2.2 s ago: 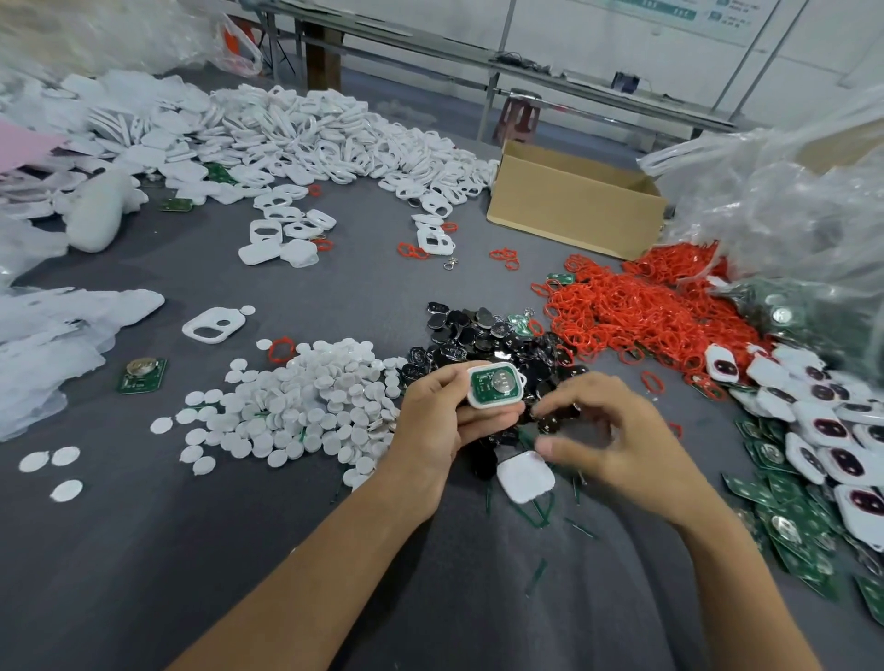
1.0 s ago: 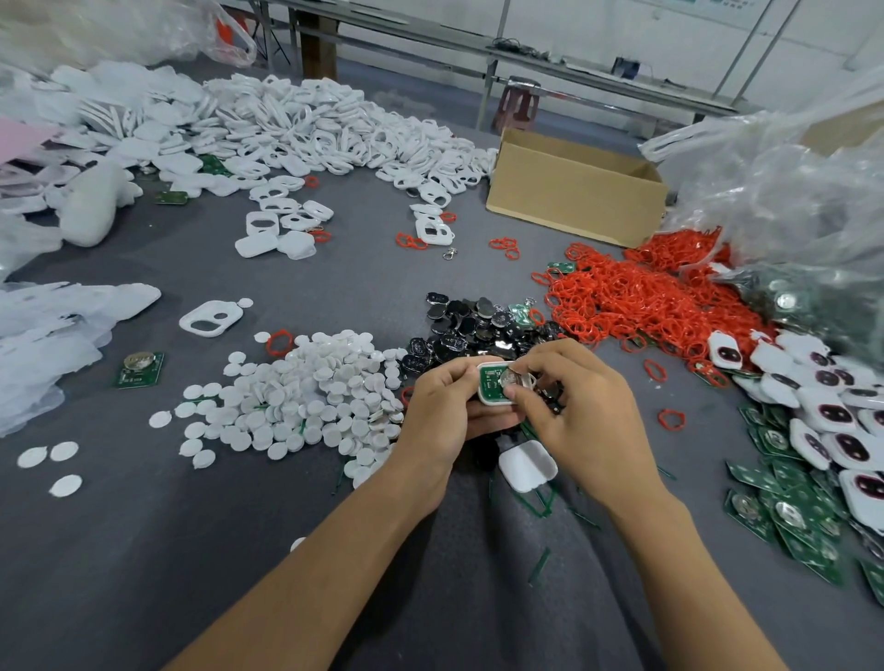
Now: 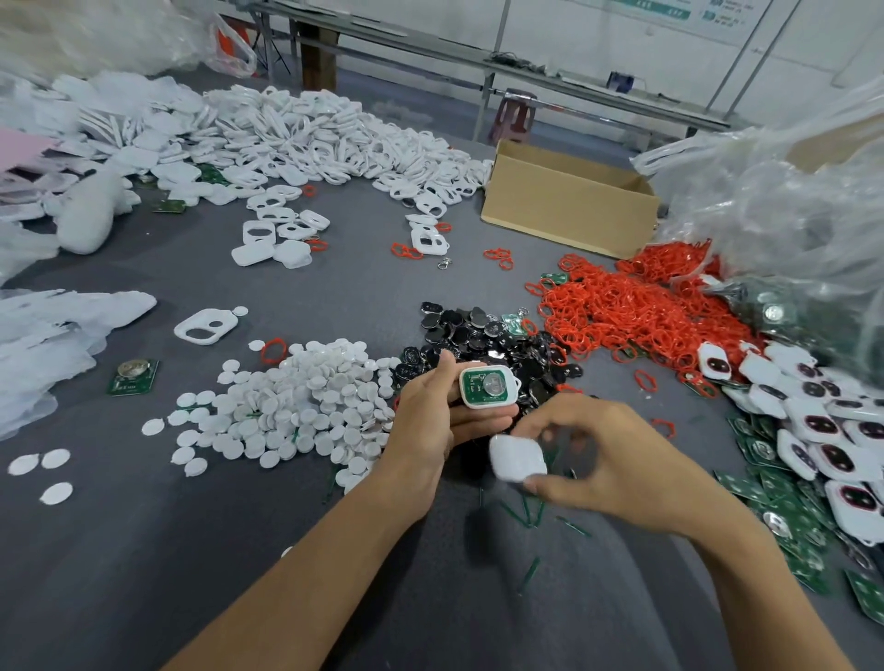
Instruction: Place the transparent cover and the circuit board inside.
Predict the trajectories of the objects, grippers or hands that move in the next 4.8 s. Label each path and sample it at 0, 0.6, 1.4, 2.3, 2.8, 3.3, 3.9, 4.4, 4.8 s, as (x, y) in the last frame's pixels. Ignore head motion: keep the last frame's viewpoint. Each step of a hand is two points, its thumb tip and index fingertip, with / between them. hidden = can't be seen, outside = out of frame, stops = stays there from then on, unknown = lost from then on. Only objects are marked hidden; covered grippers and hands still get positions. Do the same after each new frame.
white casing with green circuit board: (488, 386) (492, 394) (490, 395) (489, 402) (483, 384) (480, 361) (478, 376) (480, 378) (684, 379)
white back cover: (517, 458) (493, 390) (491, 391) (490, 398) (484, 378) (481, 363) hidden hidden hidden
left hand: (448, 350)/(494, 369) (473, 373)/(498, 378) (486, 385)/(503, 367) (480, 373)/(500, 372) (475, 372)/(489, 363) (458, 351)/(480, 356) (482, 389)/(497, 344) (477, 393)/(504, 344) (484, 384)/(493, 349)
right hand: (527, 480)/(512, 443) (499, 409)/(484, 368) (496, 381)/(498, 382) (490, 389)/(499, 381) (487, 376)/(486, 379) (491, 369)/(477, 363) (480, 390)/(471, 347) (481, 390)/(474, 345) (680, 386)/(682, 357)

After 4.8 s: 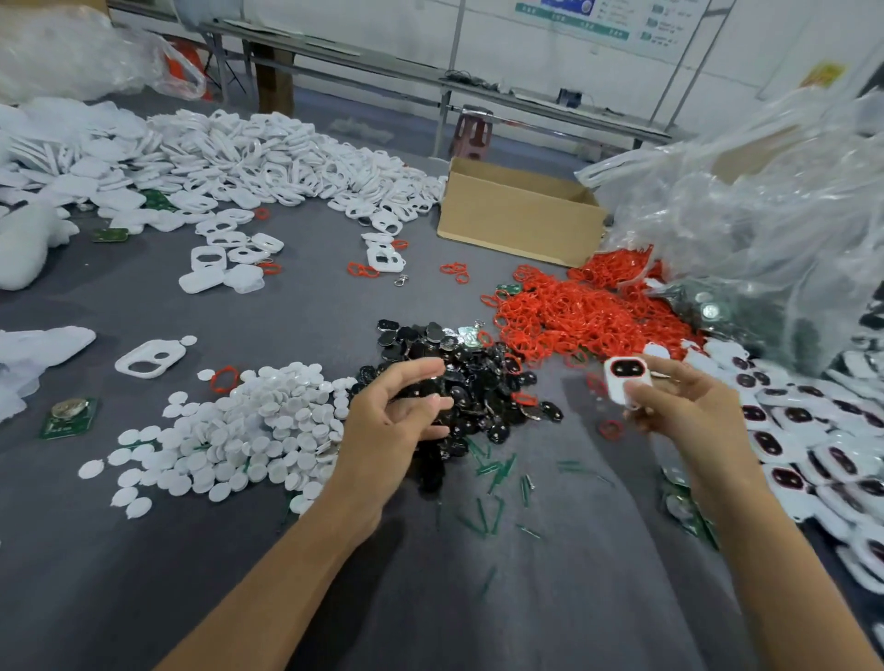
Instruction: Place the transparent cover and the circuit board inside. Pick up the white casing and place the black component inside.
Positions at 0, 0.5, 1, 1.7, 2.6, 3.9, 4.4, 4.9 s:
white casing with green circuit board: (628, 379) (790, 398) hidden hidden hidden hidden hidden hidden
small bunch of white casings: (222, 266) (222, 266) (222, 266) (222, 266) (243, 275) hidden (349, 320) (349, 320)
left hand: (440, 398)/(446, 362) (433, 397)/(445, 370) (432, 393)/(448, 370) (335, 302)/(352, 293) (231, 260)/(247, 250) unknown
right hand: (625, 386)/(626, 358) (800, 408)/(808, 399) (630, 378)/(621, 364) (504, 360)/(521, 420) (477, 376)/(486, 434) unknown

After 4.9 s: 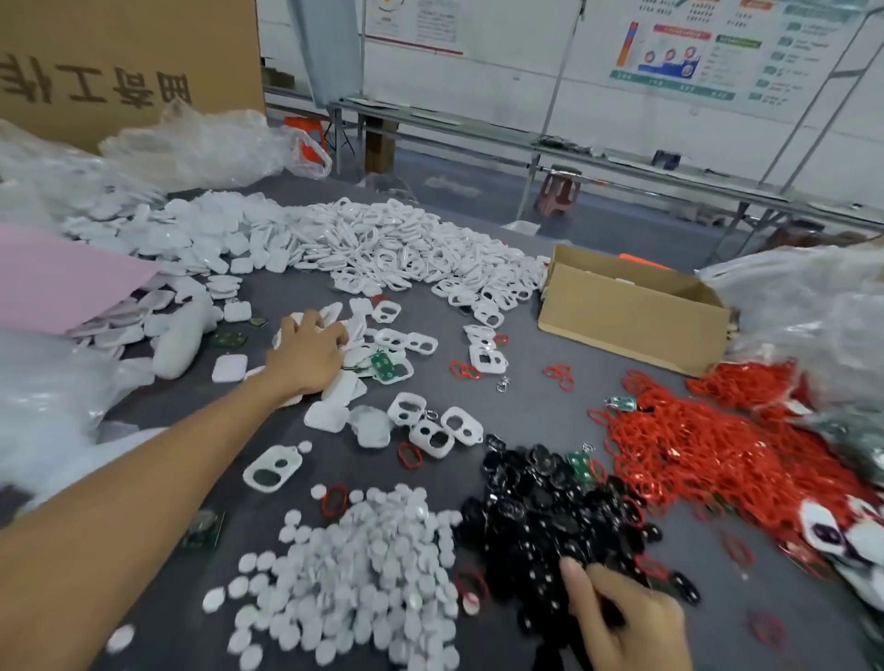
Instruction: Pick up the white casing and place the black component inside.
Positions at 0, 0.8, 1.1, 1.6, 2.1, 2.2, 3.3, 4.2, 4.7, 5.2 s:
white front casing with two holes: (406, 408) (409, 428) (410, 426) (514, 506) (568, 557) (563, 555) (555, 584) (576, 586) (583, 589) (579, 595)
red oval ring: hidden hidden hidden hidden hidden hidden (615, 612) (600, 594) (606, 597) (609, 612)

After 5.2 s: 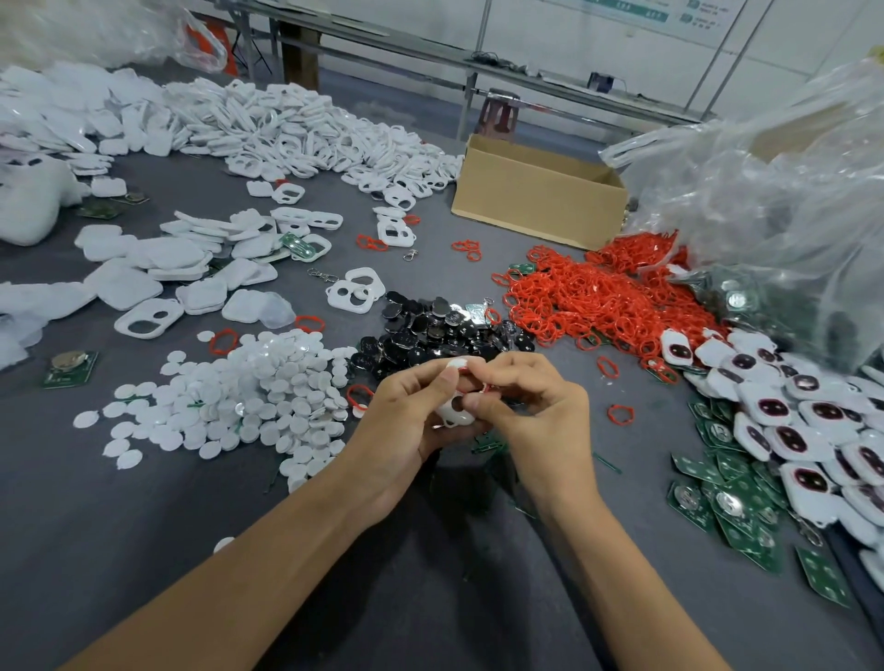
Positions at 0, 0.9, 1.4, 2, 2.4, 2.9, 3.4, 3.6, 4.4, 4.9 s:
white front casing with two holes: (459, 393) (463, 386) (461, 394) (463, 394) (461, 395) (460, 392) (459, 396) (456, 397) (456, 388) (428, 362)
red oval ring: (472, 383) (472, 372) (464, 378) (469, 379) (466, 380) (467, 377) (466, 379) (463, 379) (462, 375) (432, 352)
left hand: (458, 365)/(490, 364) (461, 359)/(494, 363) (454, 368)/(493, 370) (456, 365)/(493, 370) (461, 366)/(493, 372) (464, 364)/(496, 364) (462, 369)/(494, 369) (459, 370)/(492, 371) (458, 360)/(493, 368) (420, 338)/(448, 352)
right hand: (461, 401)/(471, 362) (474, 375)/(477, 349) (478, 380)/(475, 368) (489, 373)/(481, 364) (485, 377)/(479, 365) (492, 369)/(483, 364) (489, 372)/(483, 366) (484, 375)/(481, 369) (472, 363)/(452, 359) (505, 401)/(499, 394)

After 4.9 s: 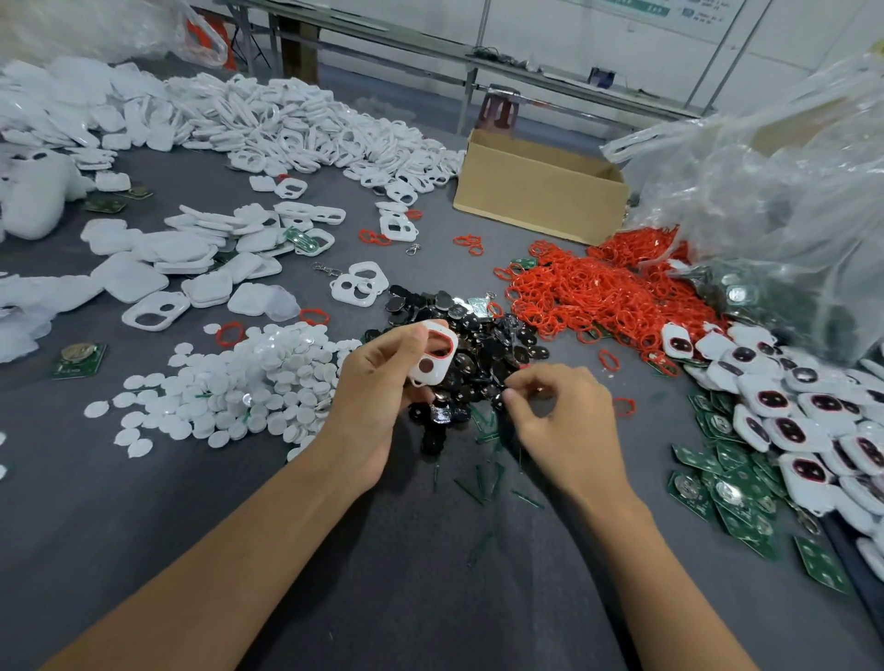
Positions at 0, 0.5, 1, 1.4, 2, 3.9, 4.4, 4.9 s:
white front casing with two holes: (432, 353) (447, 364) (468, 380) (477, 391) (471, 386) hidden (462, 385) (459, 384)
red oval ring: (437, 343) (451, 353) (473, 370) (483, 381) (476, 378) hidden hidden hidden
black oval component: (503, 400) (509, 396) (508, 369) (483, 381) (476, 378) hidden (451, 379) (452, 380)
small white round button: hidden hidden hidden hidden hidden hidden (495, 361) (474, 386)
left hand: (425, 330)/(452, 343) (438, 344)/(460, 341) (461, 363)/(480, 355) (473, 371)/(492, 364) (468, 369)/(476, 354) unknown
right hand: (508, 393)/(502, 385) (506, 412)/(502, 376) (508, 378)/(496, 354) (487, 383)/(484, 372) (485, 380)/(487, 356) (344, 363)/(335, 349) (491, 368)/(487, 352) (477, 392)/(473, 371)

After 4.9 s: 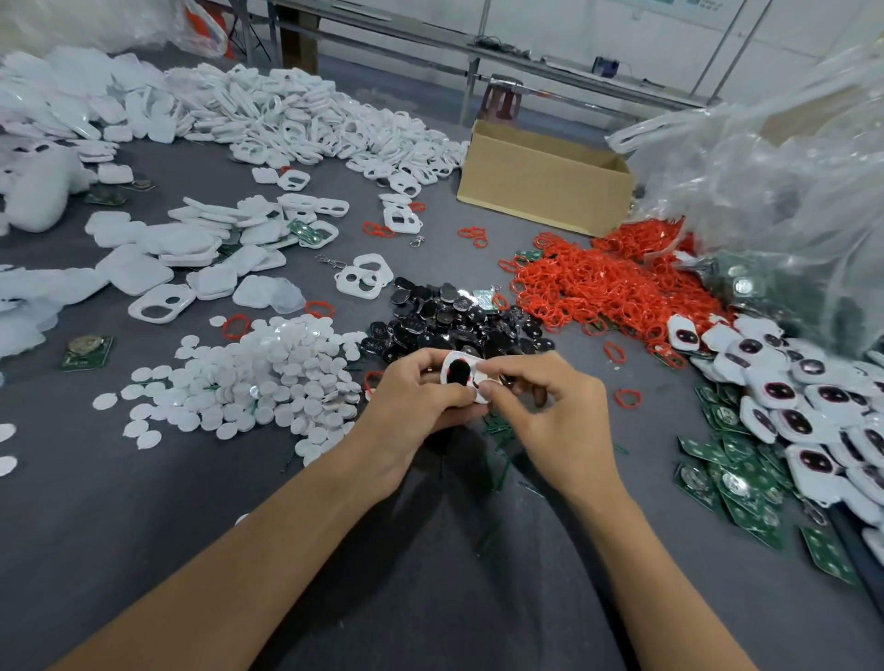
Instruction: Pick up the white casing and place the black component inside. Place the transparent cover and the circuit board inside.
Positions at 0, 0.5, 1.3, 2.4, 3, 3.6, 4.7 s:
white front casing with two holes: (466, 376) (469, 377) (471, 390) (487, 374) (459, 382) (472, 385) (468, 372)
transparent cover: (286, 296) (286, 296) (286, 296) (282, 296) (325, 281) (441, 285) (466, 363)
left hand: (476, 396)/(478, 370) (477, 391)/(475, 367) (484, 389)/(486, 374) (440, 425)/(460, 399) (483, 416)/(485, 380) (492, 413)/(482, 368) (496, 395)/(473, 356)
right hand: (484, 384)/(480, 363) (479, 389)/(478, 374) (496, 383)/(489, 367) (296, 305)/(310, 294) (352, 296)/(357, 279) (452, 281)/(449, 271) (458, 344)/(458, 335)

